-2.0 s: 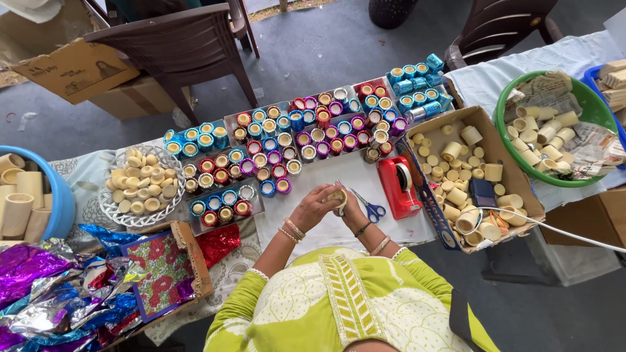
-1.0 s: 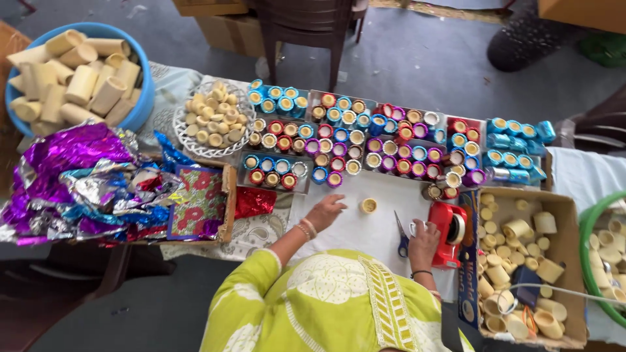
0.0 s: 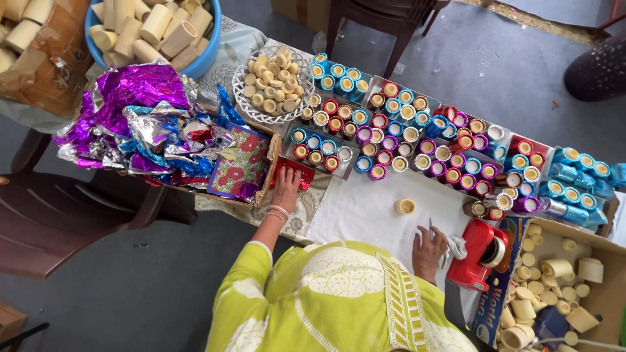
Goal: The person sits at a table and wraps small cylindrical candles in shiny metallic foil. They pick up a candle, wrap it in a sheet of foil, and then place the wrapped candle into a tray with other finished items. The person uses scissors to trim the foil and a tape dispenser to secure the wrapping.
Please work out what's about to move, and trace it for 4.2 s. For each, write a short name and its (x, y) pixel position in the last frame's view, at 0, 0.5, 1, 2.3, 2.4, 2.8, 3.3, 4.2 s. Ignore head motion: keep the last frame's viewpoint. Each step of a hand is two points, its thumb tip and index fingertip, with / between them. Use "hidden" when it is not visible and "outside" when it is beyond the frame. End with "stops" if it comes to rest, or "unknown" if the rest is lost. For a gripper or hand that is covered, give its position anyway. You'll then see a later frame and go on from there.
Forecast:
cream cylindrical candle: (405, 206) (405, 206) (405, 206) (405, 206) (405, 206) (405, 206) (428, 210) (431, 216)
red and silver foil sheet: (295, 175) (321, 164) (372, 219) (365, 209) (366, 207) (366, 204) (372, 199) (383, 210)
left hand: (292, 187)/(299, 171) (310, 166)/(313, 167) (384, 205)/(383, 199) (353, 196)/(353, 197) (350, 196)/(349, 195) (350, 200)/(355, 201) (358, 213)/(368, 201) (383, 194)/(378, 192)
right hand: (415, 238)/(418, 228) (414, 226)/(414, 218) (396, 201)/(397, 193) (417, 214)/(417, 209) (413, 218)/(417, 208) (401, 217)/(408, 210) (423, 211)/(433, 214) (426, 215)/(440, 212)

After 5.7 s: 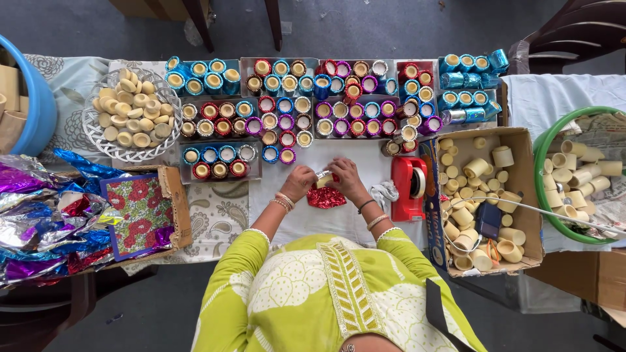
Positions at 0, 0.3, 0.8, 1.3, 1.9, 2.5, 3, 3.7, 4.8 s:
red and silver foil sheet: (326, 193) (325, 192) (325, 193) (323, 190) (328, 188) (328, 183) (324, 178) (324, 181) (322, 185)
left hand: (312, 179)/(315, 179) (309, 188)/(313, 185) (315, 186)/(320, 180) (310, 194)/(317, 186) (315, 189)/(322, 182) (316, 190)/(322, 182) (322, 195)/(325, 184) (320, 188)/(320, 185) (312, 192)/(315, 188)
right hand: (327, 185)/(325, 168) (326, 185)/(328, 176) (326, 186)/(326, 178) (328, 187)/(327, 181) (334, 190)/(332, 183) (330, 199)/(329, 192) (328, 185)/(328, 181) (328, 186)/(329, 184) (330, 187)/(326, 176)

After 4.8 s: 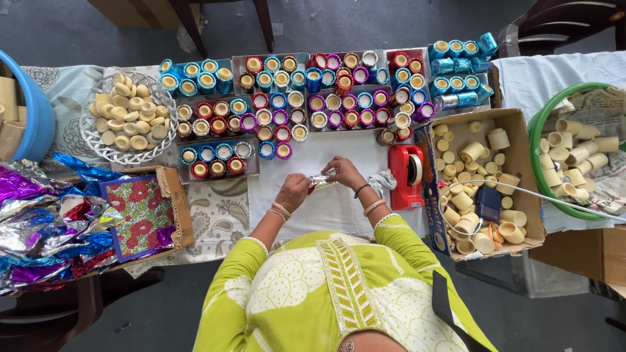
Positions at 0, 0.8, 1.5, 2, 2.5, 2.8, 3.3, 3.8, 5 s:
red and silver foil sheet: (319, 181) (318, 183) (329, 174) (330, 172) (337, 171) stops
left hand: (309, 188)/(311, 184) (300, 183)/(298, 183) (320, 179)/(328, 174) (320, 184)/(329, 174) (324, 183)/(332, 174) stops
right hand: (328, 182)/(322, 172) (329, 182)/(324, 172) (330, 175)/(328, 167) (331, 171)/(330, 164) (361, 175)/(360, 167) (412, 201)/(413, 196) (424, 197)/(426, 198) (425, 200)/(427, 197) (375, 208)/(375, 206)

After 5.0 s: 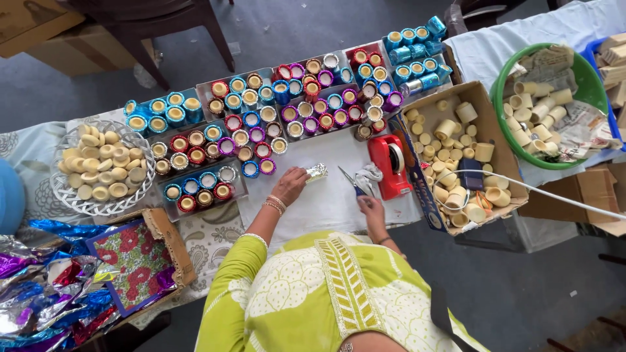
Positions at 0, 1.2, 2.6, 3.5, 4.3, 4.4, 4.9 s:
left hand: (305, 183)/(309, 175) (303, 182)/(309, 176) (303, 175)/(300, 168) stops
right hand: (359, 200)/(358, 198) (311, 170)/(312, 166) (314, 176)/(311, 165) (404, 186)/(408, 183) (405, 195)/(409, 194) (405, 194)/(406, 194) (346, 204)/(347, 202)

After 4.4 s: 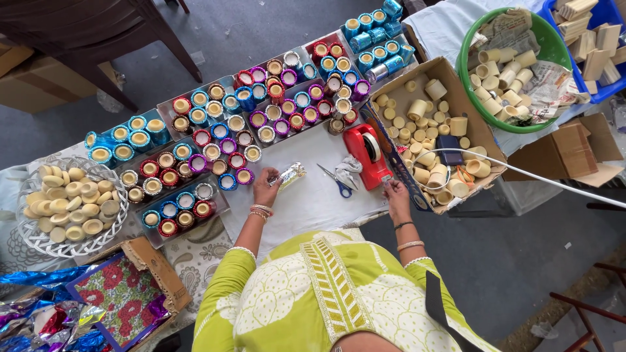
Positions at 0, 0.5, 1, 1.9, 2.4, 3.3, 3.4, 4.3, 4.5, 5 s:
left hand: (281, 179)/(276, 172) (282, 180)/(275, 171) (280, 181)/(274, 172) (279, 182)/(278, 174) (279, 182)/(277, 177) (298, 184)/(284, 162) (298, 185)/(284, 164) (295, 180)/(289, 174) (294, 180)/(289, 173) (290, 178)/(286, 173)
right hand: (386, 181)/(388, 181) (328, 200)/(329, 198) (284, 178)/(285, 179) (289, 175)/(287, 169) (285, 179)/(288, 168) (297, 184)/(299, 168) stops

